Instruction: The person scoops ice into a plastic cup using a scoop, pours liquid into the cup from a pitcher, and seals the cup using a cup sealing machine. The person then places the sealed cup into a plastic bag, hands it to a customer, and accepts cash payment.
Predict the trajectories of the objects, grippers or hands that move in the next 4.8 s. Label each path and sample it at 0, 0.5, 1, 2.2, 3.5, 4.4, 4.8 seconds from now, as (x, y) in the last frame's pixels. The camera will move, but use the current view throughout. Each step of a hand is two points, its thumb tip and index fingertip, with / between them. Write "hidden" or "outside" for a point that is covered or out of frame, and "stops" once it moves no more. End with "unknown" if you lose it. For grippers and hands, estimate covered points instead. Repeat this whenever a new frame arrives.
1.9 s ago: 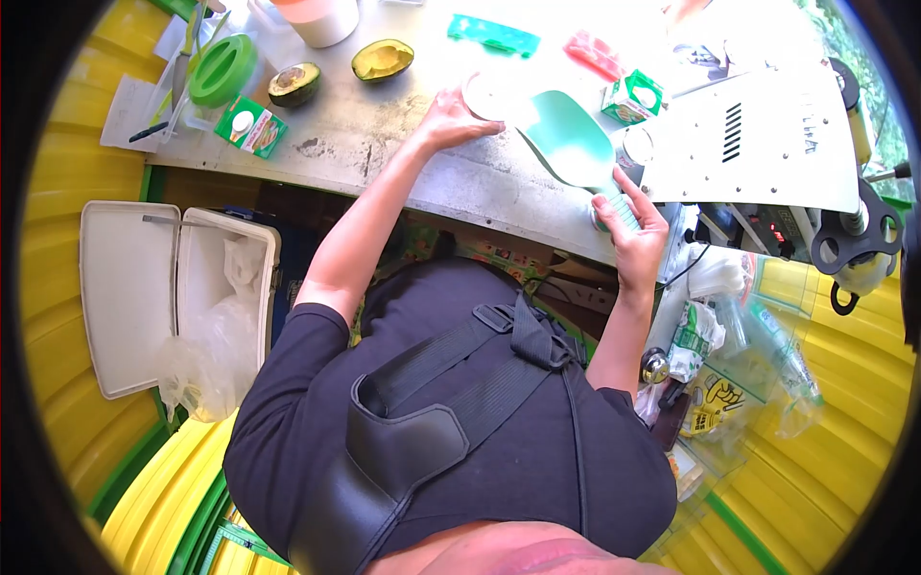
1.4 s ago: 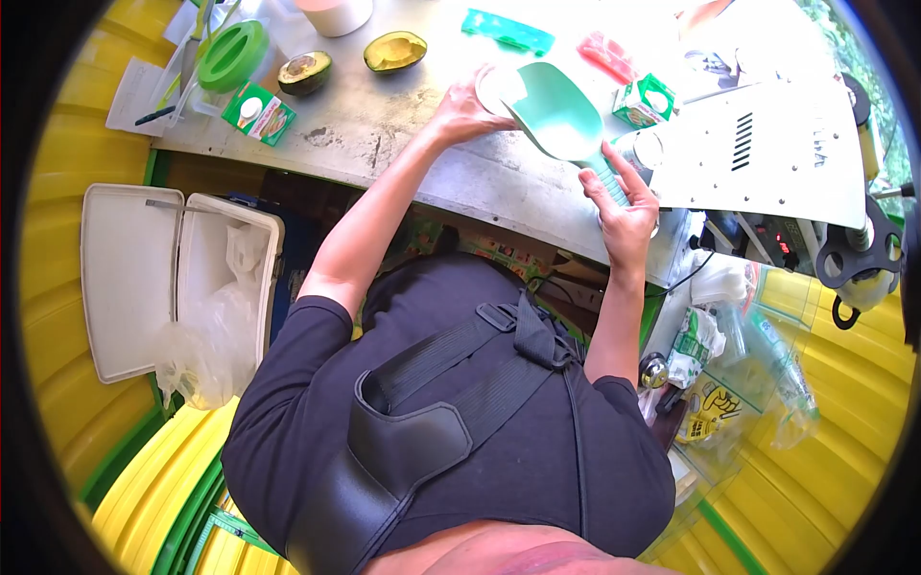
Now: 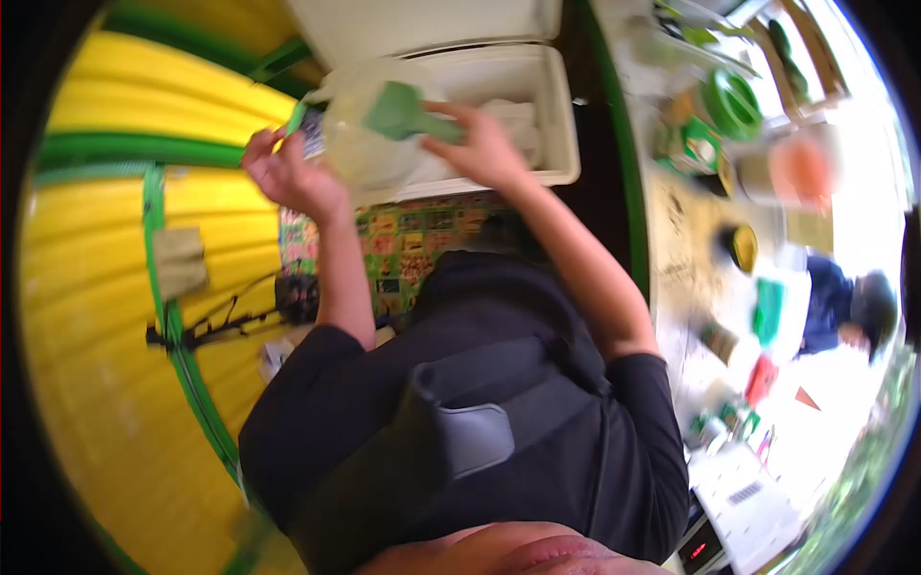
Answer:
mint green plastic ice scoop: (406, 115) (379, 105) stops
pitcher with orange lid: (786, 172) (786, 172) (789, 173) (828, 213) (756, 321) (755, 313) (757, 311)
left hand: (292, 134)/(271, 134) (624, 138)/(635, 102) (807, 115)/(796, 105) (881, 162)/(869, 148) (807, 330)/(806, 308) (805, 325)/(805, 302) (809, 323)/(809, 300)
right hand: (424, 145)/(428, 104) (458, 165)/(458, 130) (642, 337)/(659, 317) (722, 371)/(773, 358) (708, 373)/(754, 386) stops

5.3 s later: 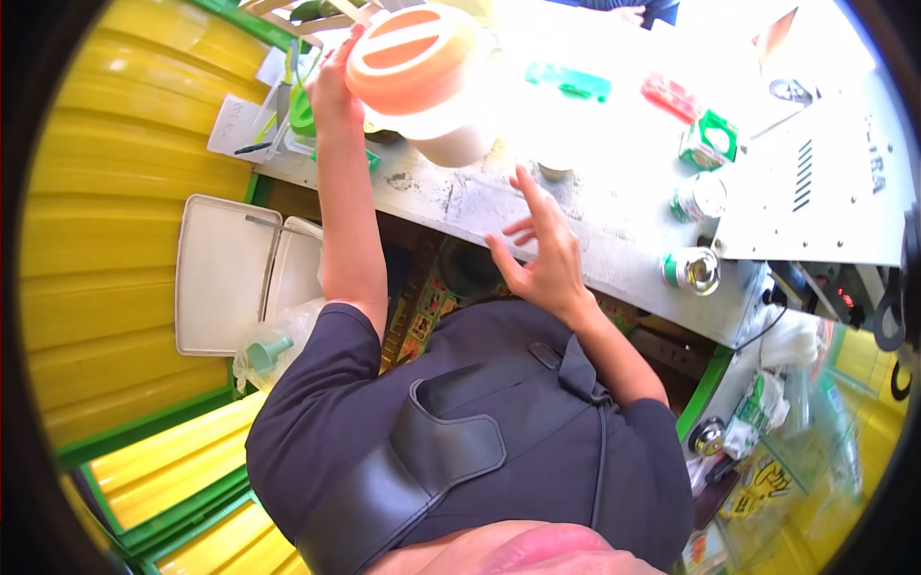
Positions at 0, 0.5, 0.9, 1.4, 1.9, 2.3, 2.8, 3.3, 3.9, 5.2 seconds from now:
plastic drink cup: (555, 155) (555, 155) (555, 155) (555, 155) (555, 155) (552, 147) (568, 171) (789, 277) (789, 316) (772, 307)
pitcher with orange lid: (427, 82) (376, 19) (409, 36) stops
cup sealer's sliding metal tray: hidden hidden hidden hidden (789, 279) (792, 281) (774, 335) (767, 352) (769, 365) (769, 365)
left hand: (356, 30)/(353, 33) (306, 7)/(308, 23) (340, 25)/(348, 36) (338, 20)/(330, 22) (579, 199)/(533, 134) (587, 157)/(551, 128) (613, 193)/(570, 142) (799, 352)/(816, 262) (792, 365)/(807, 306) unknown
right hand: (497, 239)/(522, 169) (549, 282)/(550, 237) (543, 312)/(555, 279) (615, 345)/(630, 325) (793, 314)/(789, 296) (797, 317)/(794, 296) (758, 388)/(758, 376) (734, 399)/(745, 382) (761, 340)/(765, 315) (703, 377)/(715, 366)

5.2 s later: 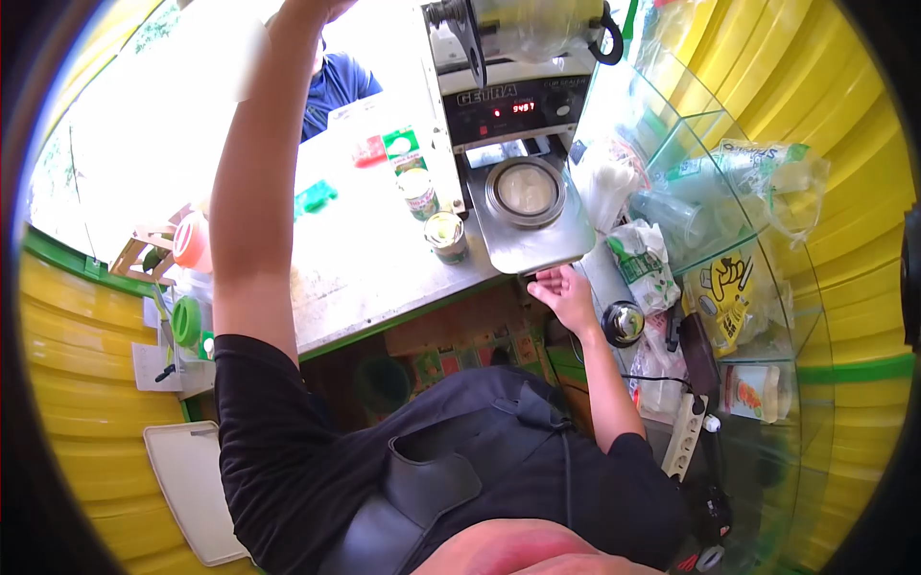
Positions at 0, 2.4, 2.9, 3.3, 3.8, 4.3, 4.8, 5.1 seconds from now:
cup sealer's sliding metal tray: (530, 216) (530, 216) (530, 216) (530, 216) (530, 216) (536, 207) (515, 166) (512, 158)

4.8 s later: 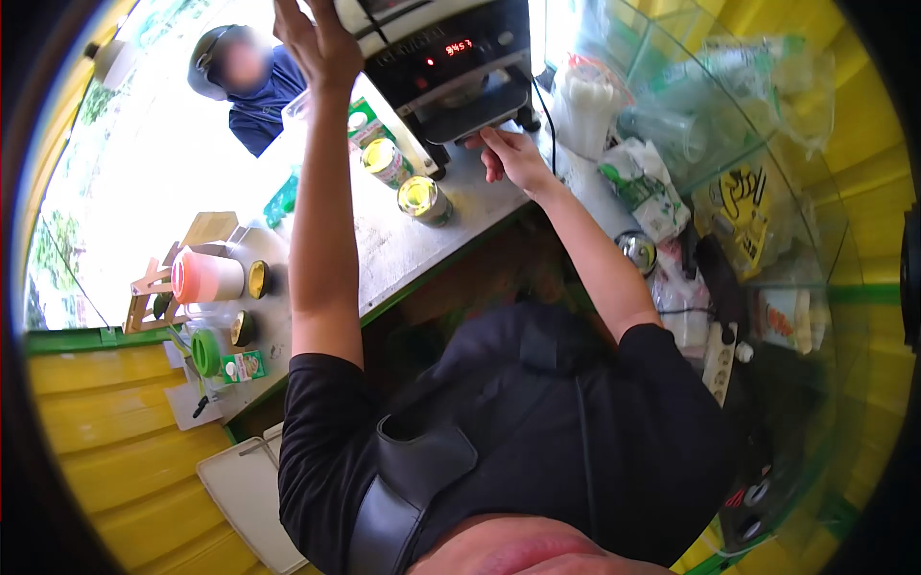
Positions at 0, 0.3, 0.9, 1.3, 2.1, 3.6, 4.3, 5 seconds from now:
cup sealer's sliding metal tray: (472, 111) (471, 103) (459, 103) (459, 103) (459, 103) (459, 103) (465, 107) (478, 134)

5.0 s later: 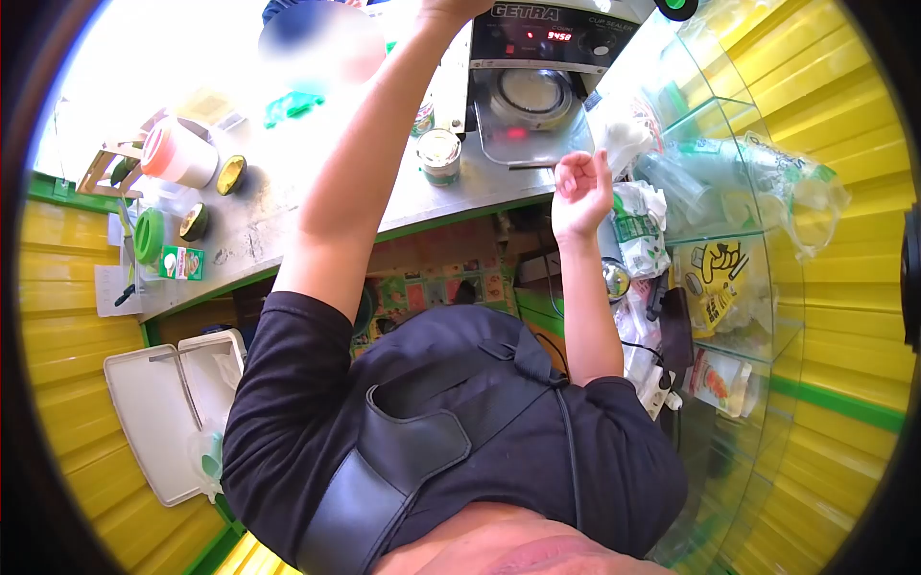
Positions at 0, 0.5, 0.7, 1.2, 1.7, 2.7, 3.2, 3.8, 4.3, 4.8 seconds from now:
plastic drink cup: (530, 91) (530, 91) (530, 91) (530, 91) (532, 119) (474, 88) (312, 153) (347, 148) (361, 134) (373, 143)
cup sealer's sliding metal tray: (531, 118) (533, 139) (534, 147) (534, 147) (534, 147) (534, 147) (534, 147) (534, 147) (534, 131) (522, 93)

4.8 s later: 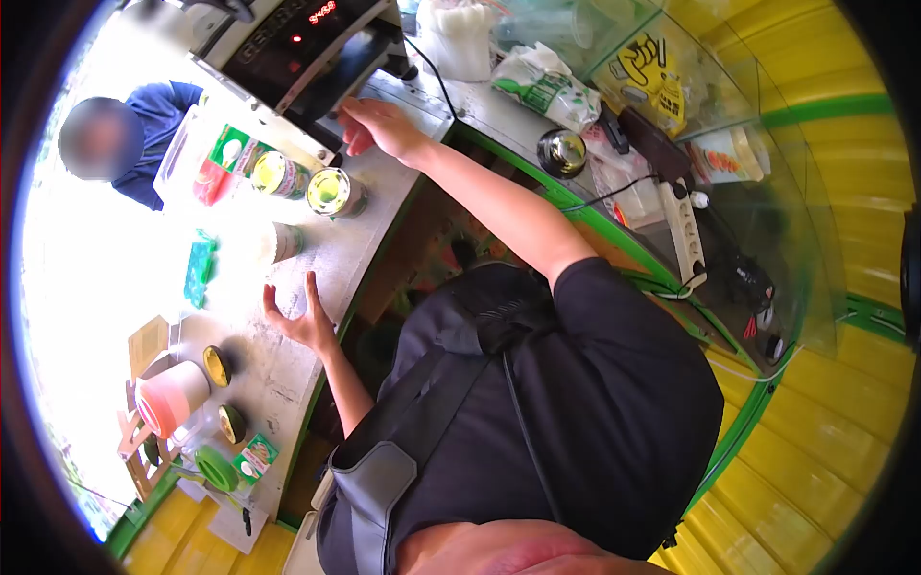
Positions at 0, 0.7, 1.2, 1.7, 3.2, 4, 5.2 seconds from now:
dark smartphone: (655, 147) (654, 142) (690, 177) (537, 102) (492, 110) stops
small clear plastic bag: hidden hidden hidden hidden (696, 128) (396, 236) (283, 402)
left hand: (309, 274)/(269, 284) (460, 199)/(448, 191) (511, 179)/(504, 170) (514, 165)/(499, 146) (565, 160)/(558, 146) (397, 294)/(393, 277) (297, 420)/(294, 421)
right hand: (349, 99)/(340, 125) (669, 154)/(684, 146) (714, 191)/(725, 181) (582, 124)/(594, 109) (720, 115)/(722, 113) (393, 162)/(392, 156) (261, 386)/(255, 375)

